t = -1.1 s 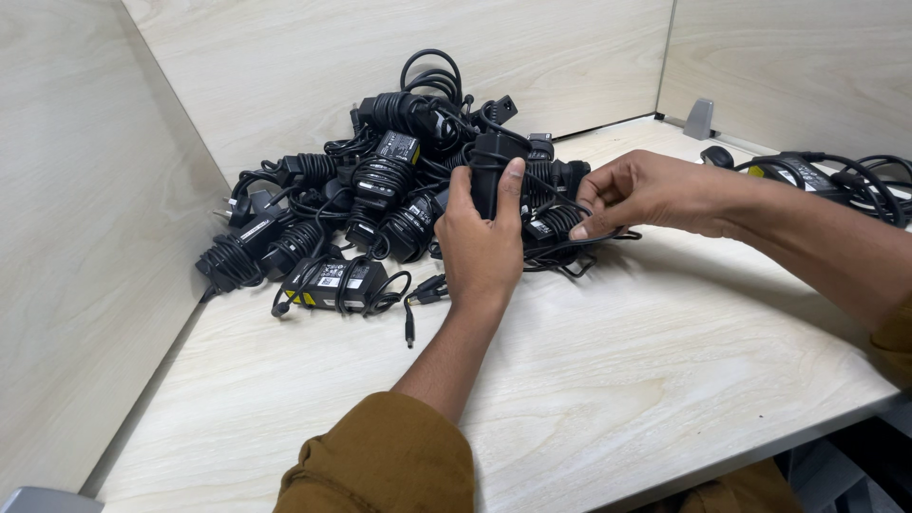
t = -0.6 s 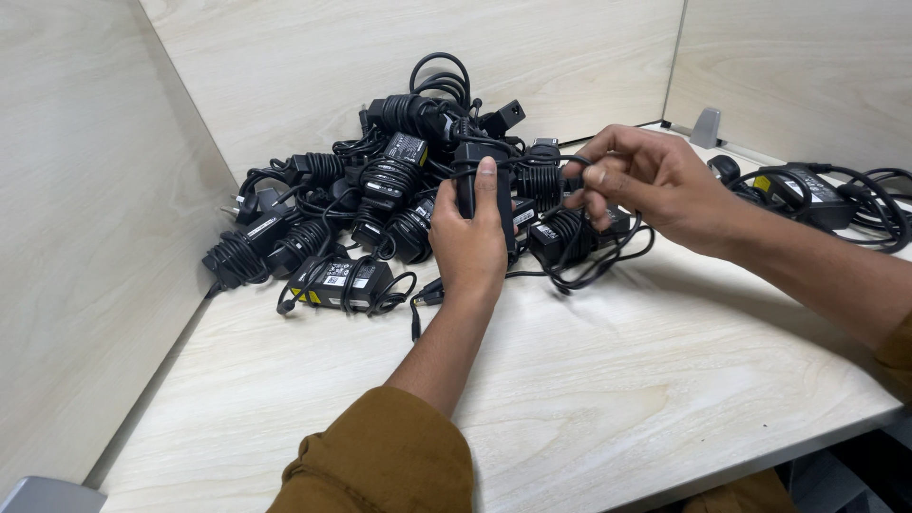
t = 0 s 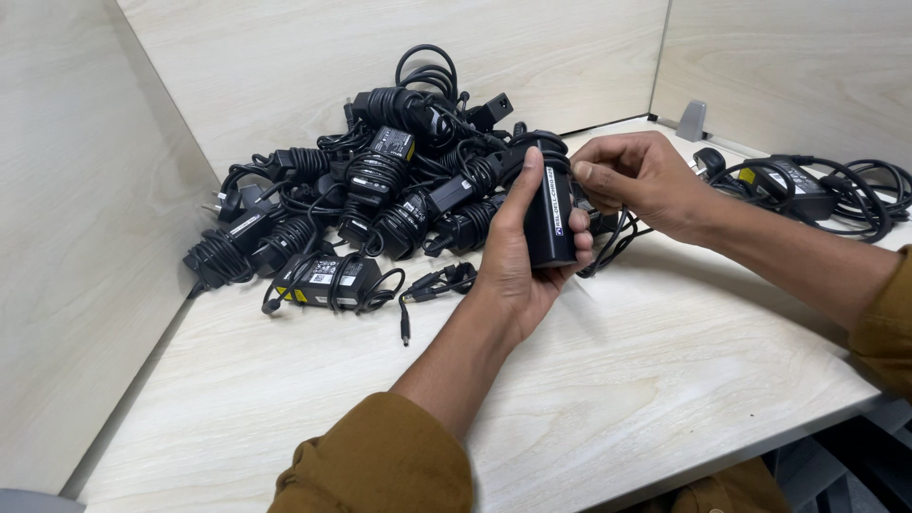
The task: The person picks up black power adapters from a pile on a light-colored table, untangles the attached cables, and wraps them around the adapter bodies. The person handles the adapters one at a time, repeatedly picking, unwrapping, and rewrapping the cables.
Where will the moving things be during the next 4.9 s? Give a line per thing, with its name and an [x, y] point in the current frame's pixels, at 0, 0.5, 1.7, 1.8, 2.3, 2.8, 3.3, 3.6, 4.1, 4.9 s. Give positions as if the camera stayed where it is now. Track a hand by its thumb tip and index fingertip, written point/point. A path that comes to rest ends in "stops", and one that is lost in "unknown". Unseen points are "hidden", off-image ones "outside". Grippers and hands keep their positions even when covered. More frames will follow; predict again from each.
black power adapter with cable: [547, 204] [555, 211] [529, 206] [536, 210] [539, 222] [539, 217] [542, 213] [526, 199] [525, 221] [519, 225]
left hand: [533, 151]/[570, 199] [508, 159]/[582, 256] [502, 163]/[560, 215] [506, 163]/[560, 219] [484, 161]/[556, 242] [510, 167]/[500, 194] [563, 195]/[533, 156] [543, 177]/[499, 165] [533, 174]/[497, 198] [532, 178]/[499, 199]
right hand: [576, 171]/[564, 185] [592, 164]/[610, 210] [578, 200]/[555, 179] [572, 199]/[558, 189] [573, 209]/[553, 171] [561, 213]/[539, 183] [559, 240]/[535, 183] [549, 221]/[560, 159] [547, 206]/[551, 175] [545, 211]/[545, 175]

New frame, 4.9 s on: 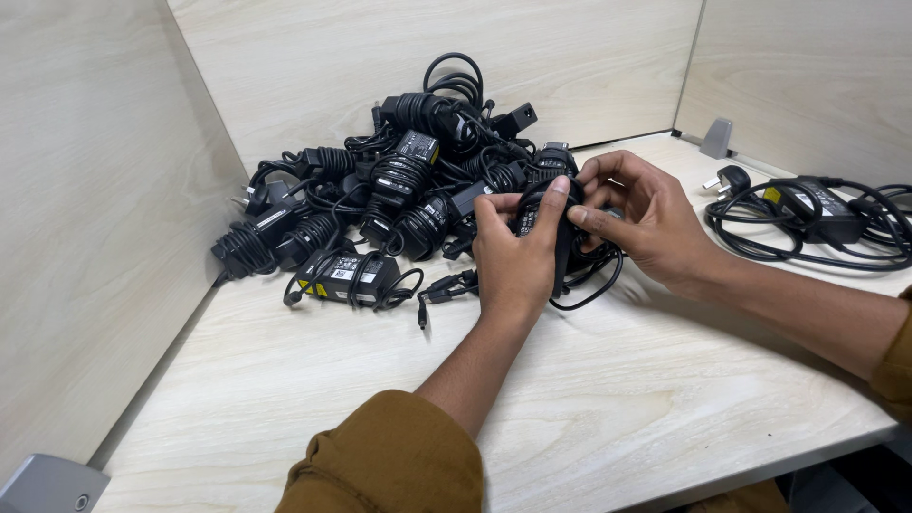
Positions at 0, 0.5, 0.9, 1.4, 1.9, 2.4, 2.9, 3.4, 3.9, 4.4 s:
black power adapter with cable: [547, 231] [547, 244] [544, 236] [553, 233] [544, 220] [551, 203] [559, 200] [564, 205] [561, 207] [542, 213]
left hand: [564, 185]/[527, 204] [540, 181]/[531, 202] [529, 186]/[524, 188] [559, 179]/[520, 201] [577, 241]/[516, 199] [579, 210]/[565, 197] [589, 225]/[578, 210] [576, 206]/[516, 166] [564, 202]/[528, 178] [528, 204]/[531, 188]
right hand: [574, 218]/[575, 182] [561, 232]/[560, 205] [562, 232]/[563, 201] [571, 211]/[567, 190] [582, 212]/[567, 196] [586, 196]/[575, 182] [583, 212]/[566, 186] [587, 198]/[579, 164] [599, 226]/[577, 162] [587, 232]/[571, 180]

